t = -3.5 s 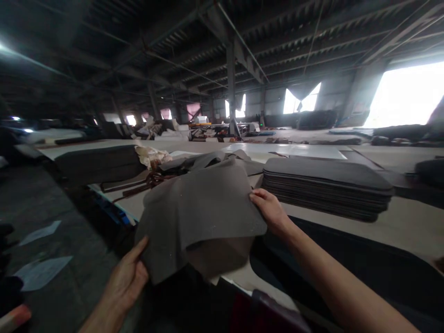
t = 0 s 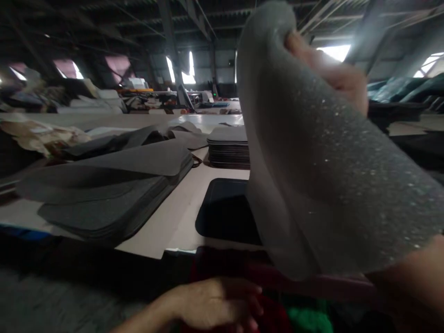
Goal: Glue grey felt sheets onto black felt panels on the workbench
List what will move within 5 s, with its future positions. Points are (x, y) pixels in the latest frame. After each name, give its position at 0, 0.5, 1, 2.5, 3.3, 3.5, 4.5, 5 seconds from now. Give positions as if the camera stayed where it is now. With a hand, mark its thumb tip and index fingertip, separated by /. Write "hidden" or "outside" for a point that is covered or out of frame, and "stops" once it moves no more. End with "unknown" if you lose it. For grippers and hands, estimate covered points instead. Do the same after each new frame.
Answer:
grey felt sheet: hidden hidden (261, 193) (265, 212) stops

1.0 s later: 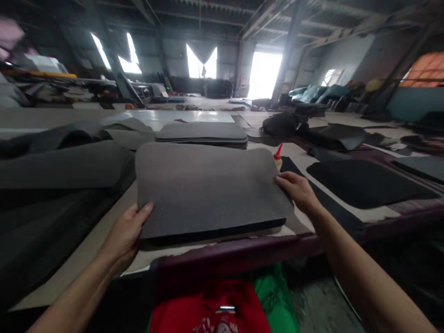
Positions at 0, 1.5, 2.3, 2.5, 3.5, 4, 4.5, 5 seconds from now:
grey felt sheet: (210, 188) (220, 205) (221, 205) (221, 208) (217, 206) stops
left hand: (158, 203)/(158, 203) (163, 212)/(159, 220) (156, 216)/(152, 224) (158, 218)/(153, 224) (209, 203)/(198, 188) (197, 196)/(175, 187) (195, 195)/(174, 186) (192, 196)/(176, 186)
right hand: (274, 177)/(275, 180) (268, 195)/(270, 189) (268, 198)/(273, 197) (269, 198)/(273, 196) (213, 203)/(213, 192) (215, 203)/(222, 188) (253, 199)/(265, 187) (242, 186)/(247, 177)

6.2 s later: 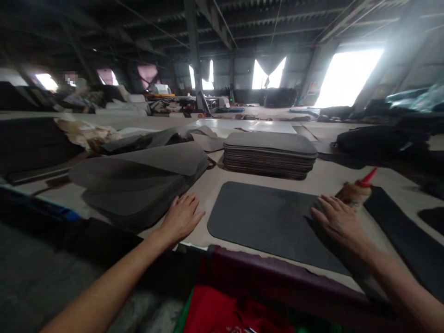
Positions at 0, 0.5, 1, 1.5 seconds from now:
black felt panel: hidden hidden (276, 231) (274, 115)
grey felt sheet: (274, 220) (276, 232) (287, 206) (279, 75)
left hand: (203, 214)/(201, 202) (214, 260)/(228, 235) (206, 210)/(213, 213) (219, 94)/(219, 94)
right hand: (312, 212)/(314, 202) (353, 299)/(326, 260) (378, 242)/(355, 230) (348, 85)/(343, 91)

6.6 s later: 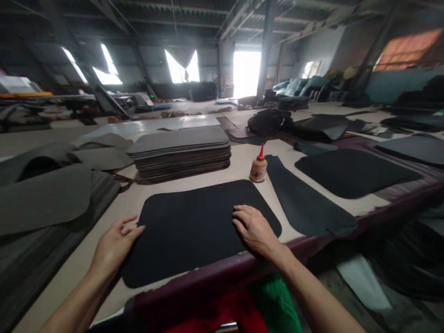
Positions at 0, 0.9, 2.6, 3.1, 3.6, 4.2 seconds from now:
glue bottle with red nozzle: (259, 167) (259, 167) (259, 167) (256, 167) (228, 182) (192, 217)
black felt panel: (200, 228) (197, 230) (186, 236) stops
right hand: (236, 219)/(232, 216) (242, 223)/(243, 216) (246, 193)/(249, 177) (251, 170)/(261, 164) (230, 196)/(226, 184) (190, 225)/(199, 206)

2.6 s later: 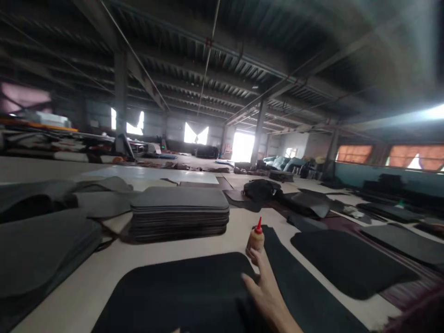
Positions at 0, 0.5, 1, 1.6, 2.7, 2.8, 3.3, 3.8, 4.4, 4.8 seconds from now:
glue bottle with red nozzle: (255, 241) (256, 238) (229, 257) (187, 304) (129, 332) (132, 320) (149, 269) (146, 288) (140, 315) (150, 276)
right hand: (246, 274)/(249, 252) (250, 241)/(259, 235) (230, 276)/(227, 258) (184, 318)/(195, 287) outside/(130, 322) (138, 324)/(133, 311) (148, 275)/(150, 261) (146, 295)/(147, 278) (138, 324)/(143, 301) (152, 281)/(153, 266)

